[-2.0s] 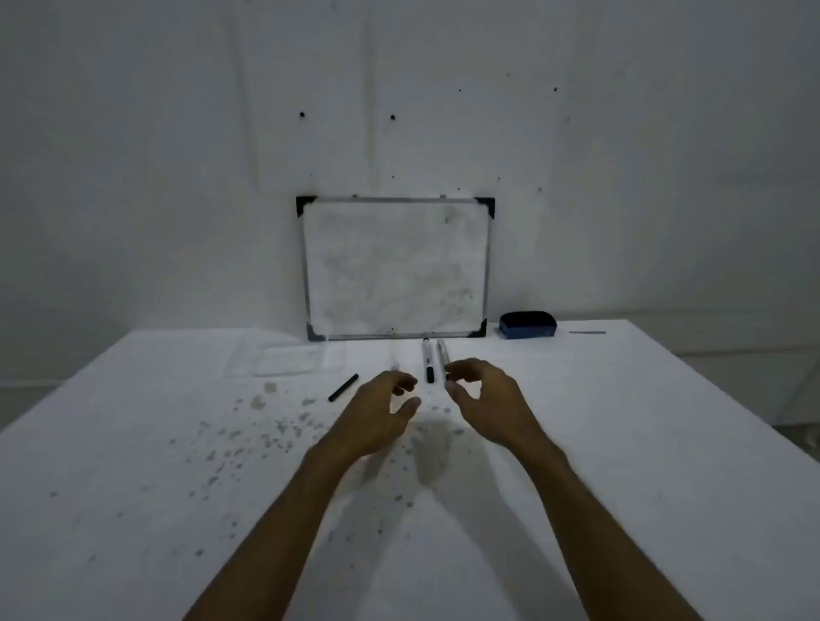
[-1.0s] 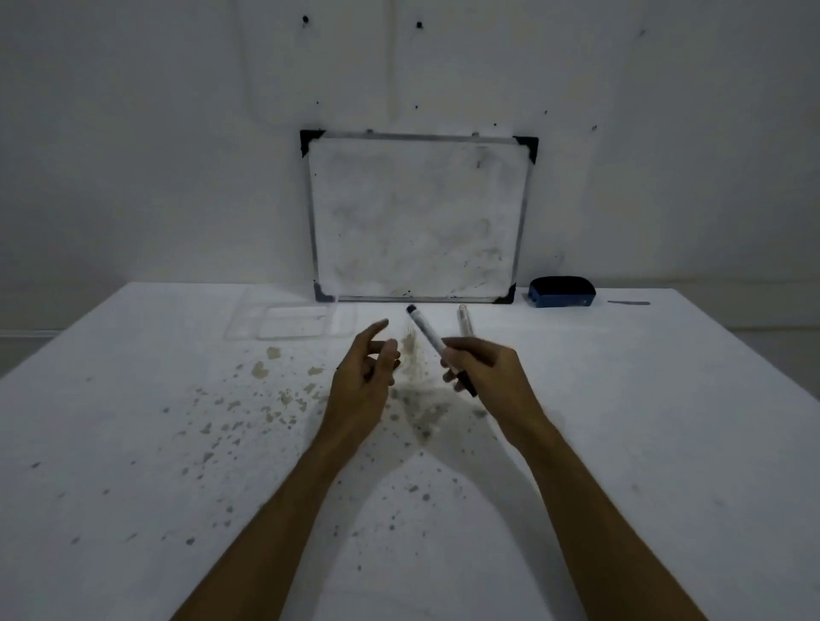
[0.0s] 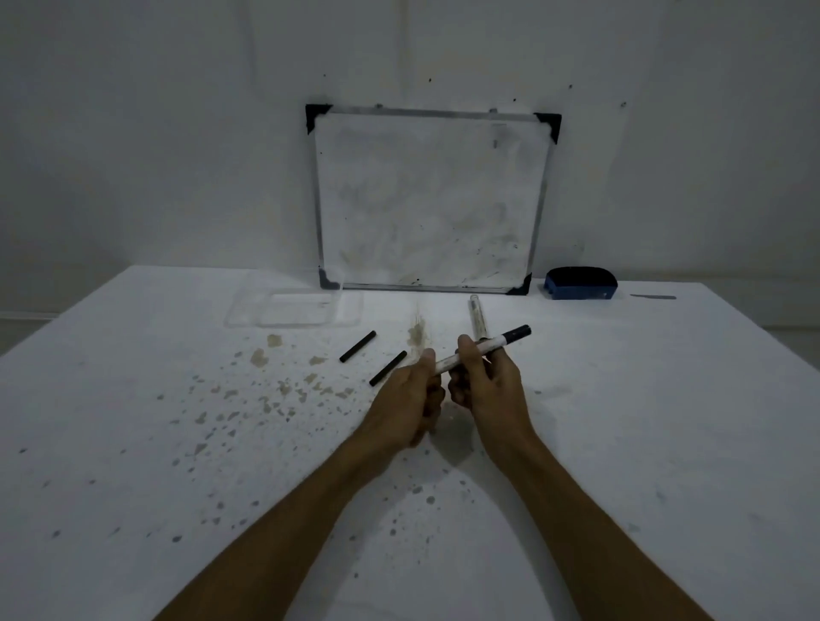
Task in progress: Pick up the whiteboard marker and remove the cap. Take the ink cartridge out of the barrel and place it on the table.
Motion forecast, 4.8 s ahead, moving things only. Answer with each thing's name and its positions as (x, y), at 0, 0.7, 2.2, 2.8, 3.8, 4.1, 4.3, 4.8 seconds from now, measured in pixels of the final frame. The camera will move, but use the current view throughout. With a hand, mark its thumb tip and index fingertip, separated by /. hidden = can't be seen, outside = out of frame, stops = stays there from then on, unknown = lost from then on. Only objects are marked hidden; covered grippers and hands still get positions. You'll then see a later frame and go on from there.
white marker with black cap: (479, 350) (496, 357) (530, 355) (505, 347) (494, 342) (525, 342) (501, 345) (469, 377)
black marker end cap: hidden hidden (413, 361) (470, 425) stops
black ink cartridge: hidden hidden hidden hidden (425, 367) (447, 368) (430, 361) (431, 366)
left hand: (428, 346)/(432, 394) (437, 363)/(436, 390) (406, 345)/(408, 381) (407, 342)/(429, 349) (423, 353)/(449, 370) (433, 370)/(446, 369) (409, 362)/(428, 356) (414, 363)/(419, 357)
right hand: (461, 339)/(456, 362) (462, 348)/(471, 368) (506, 334)/(500, 350) (489, 335)/(479, 346) (472, 330)/(471, 345) (514, 323)/(496, 353) (488, 353)/(494, 371) (470, 366)/(478, 348)

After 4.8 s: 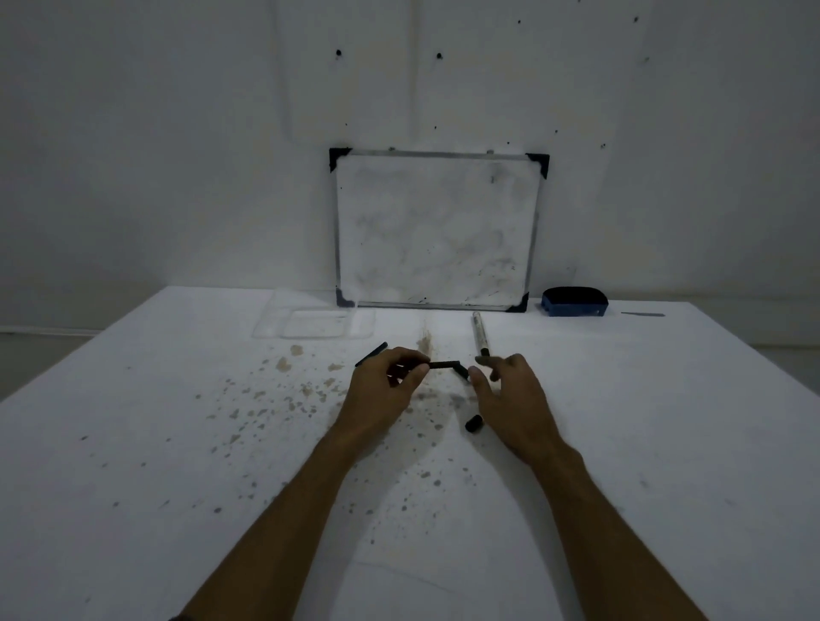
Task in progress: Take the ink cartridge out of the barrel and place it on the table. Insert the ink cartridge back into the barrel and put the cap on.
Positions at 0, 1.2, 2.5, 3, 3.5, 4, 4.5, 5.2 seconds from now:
white marker with black cap: (471, 379) hidden (485, 379) (424, 372) (368, 361) (365, 363) (412, 361) (403, 365)
black ink cartridge: (437, 365) (302, 300) (304, 317) stops
black ink cartridge: (404, 366) (404, 366) (404, 366) (404, 366) (404, 366) (405, 362) (453, 335) (459, 343)
left hand: (423, 364)/(427, 360) (305, 361)/(272, 344) (416, 402)/(411, 385) (404, 378)/(404, 368) (368, 360)/(370, 351) (365, 357)/(369, 357) (413, 358)/(414, 352) (415, 363)/(412, 349)
right hand: (472, 368)/(479, 354) (317, 302)/(323, 298) (490, 388)/(495, 380) (458, 366)/(461, 357) (430, 358)/(426, 355) (415, 361)/(414, 361) (472, 337)/(464, 334) (479, 336)/(471, 335)

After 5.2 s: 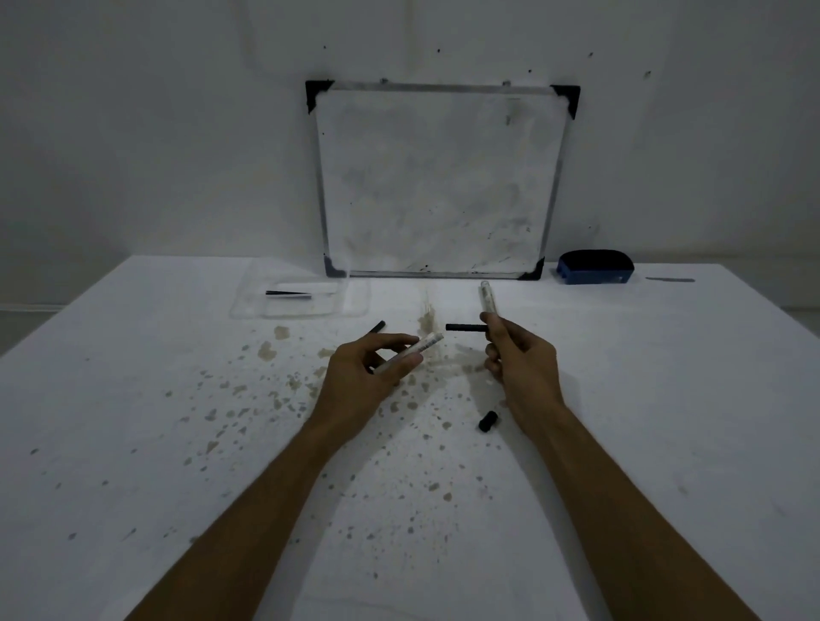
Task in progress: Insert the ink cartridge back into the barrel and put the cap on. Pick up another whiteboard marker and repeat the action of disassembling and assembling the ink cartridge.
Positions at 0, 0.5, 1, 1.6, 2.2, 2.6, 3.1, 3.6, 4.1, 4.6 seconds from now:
white marker with black cap: (404, 355) (406, 363) (416, 381) (409, 366) (414, 379) (414, 371) (412, 369) (441, 336) (424, 284) (422, 320)
black marker end cap: (487, 421) (487, 421) (487, 421) (463, 352) (461, 352) (449, 342) (444, 339) (419, 292) (384, 280) (380, 319)
left hand: (417, 353)/(414, 336) (420, 356)/(418, 343) (425, 367)/(431, 357) (416, 355)/(423, 351) (428, 369)/(434, 356) (414, 356)/(428, 361) (412, 352)/(424, 374) (427, 311)/(434, 318) (431, 373)/(425, 358) (431, 374)/(427, 355)
right hand: (492, 319)/(482, 316) (454, 331)/(441, 318) (495, 404)/(471, 387) (468, 340)/(460, 330) (465, 341)/(458, 338) (457, 344)/(452, 328) (452, 342)/(448, 322) (441, 349)/(447, 347) (435, 287)/(440, 280) (444, 285)/(448, 270)

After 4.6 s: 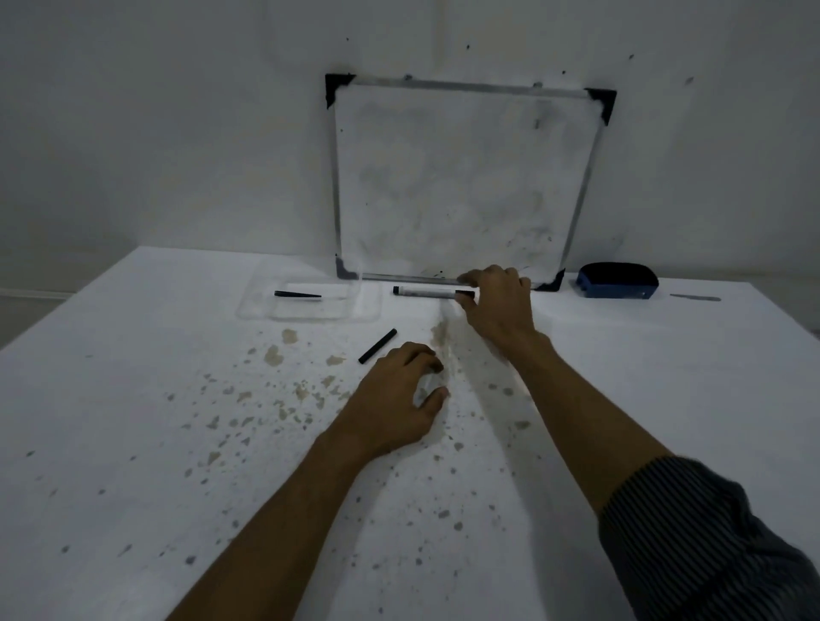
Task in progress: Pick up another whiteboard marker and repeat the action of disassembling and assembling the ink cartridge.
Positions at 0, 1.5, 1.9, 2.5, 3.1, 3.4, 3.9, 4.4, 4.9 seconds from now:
worn white marker with black cap: hidden (481, 381) (472, 388) (469, 390) (413, 379) (410, 354) (439, 361) (415, 330) (456, 366)
white marker end cap: hidden hidden hidden hidden (519, 385) (480, 401) (504, 421) stops
left hand: (444, 389)/(440, 368) (471, 386)/(471, 362) (461, 378)/(475, 392) (460, 389)/(471, 377) (416, 361)/(435, 385) (409, 351)/(419, 345) (441, 354)/(426, 331) (435, 333)/(446, 331) (481, 377)/(485, 375)
right hand: (460, 294)/(464, 278) (507, 332)/(504, 393) (493, 338)/(490, 391) (492, 336)/(493, 395) (518, 326)/(507, 378) (469, 369)/(481, 369) (491, 338)/(480, 347) (552, 322)/(500, 324) (513, 338)/(468, 335)

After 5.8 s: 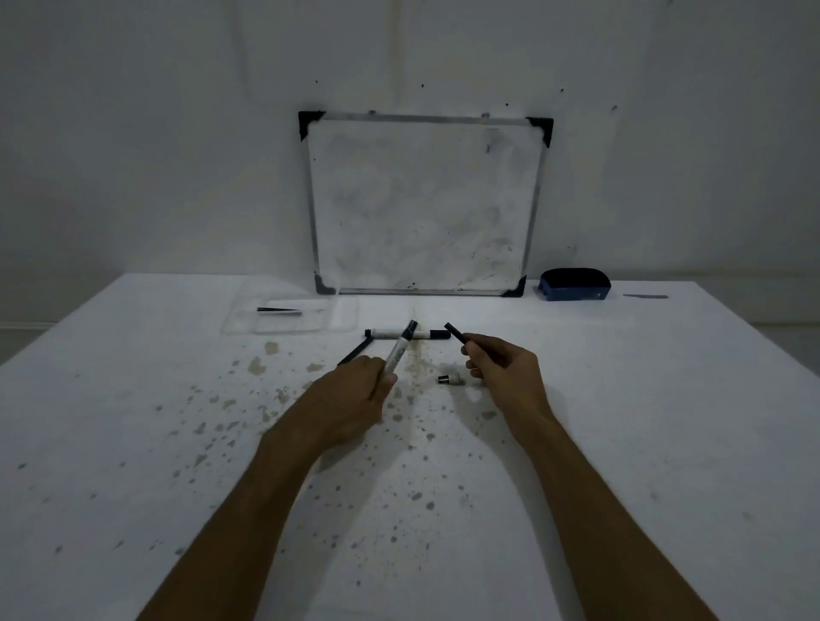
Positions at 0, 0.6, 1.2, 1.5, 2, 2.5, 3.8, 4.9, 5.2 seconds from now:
worn white marker with black cap: (396, 355) (385, 408) (385, 408) (385, 408) (385, 408) (369, 351) (389, 355) (407, 376) (386, 386)
black ink cartridge: (459, 335) (386, 336) (282, 295) (288, 307) stops
black ink cartridge: (355, 352) (355, 352) (355, 352) (355, 352) (355, 352) (355, 352) (461, 336) hidden hidden
left hand: (393, 370)/(379, 391) (331, 342)/(325, 351) (270, 364)/(251, 350) (271, 364)/(252, 350) (334, 393)/(320, 378) (323, 351)/(337, 347) (388, 350)/(398, 350) (413, 368)/(424, 369) (394, 355)/(414, 365)
right hand: (474, 346)/(469, 336) (403, 332)/(397, 335) (288, 297)/(288, 295) (295, 296)/(301, 292) (393, 379)/(361, 366) (368, 360)/(369, 341) (469, 321)/(466, 303) (459, 348)/(445, 341) (467, 416)/(454, 405)

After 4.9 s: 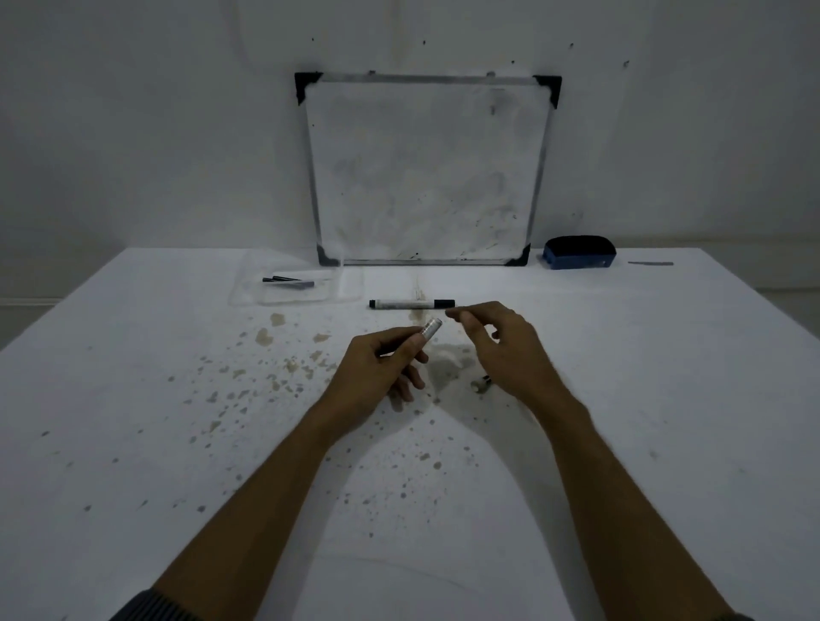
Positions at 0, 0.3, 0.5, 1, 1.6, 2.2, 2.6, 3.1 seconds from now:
worn white marker with black cap: (413, 344) (392, 355) (402, 362) (423, 358) (423, 359) (406, 333) (415, 288) (403, 295)
white marker end cap: (483, 384) (477, 362) (473, 347) (460, 331) (445, 338) (360, 306) (370, 275) (359, 291)
left hand: (418, 336)/(429, 338) (399, 324)/(419, 333) (415, 335)/(428, 340) (431, 349)/(440, 340) (423, 346)/(427, 379) (385, 315)/(399, 319) (376, 344)/(358, 325) (378, 348)/(361, 331)
right hand: (464, 316)/(449, 310) (471, 382)/(459, 371) (466, 346)/(460, 331) (469, 328)/(461, 318) (455, 337)/(448, 325) (417, 340)/(421, 329) (422, 287)/(425, 282) (410, 284)/(409, 285)

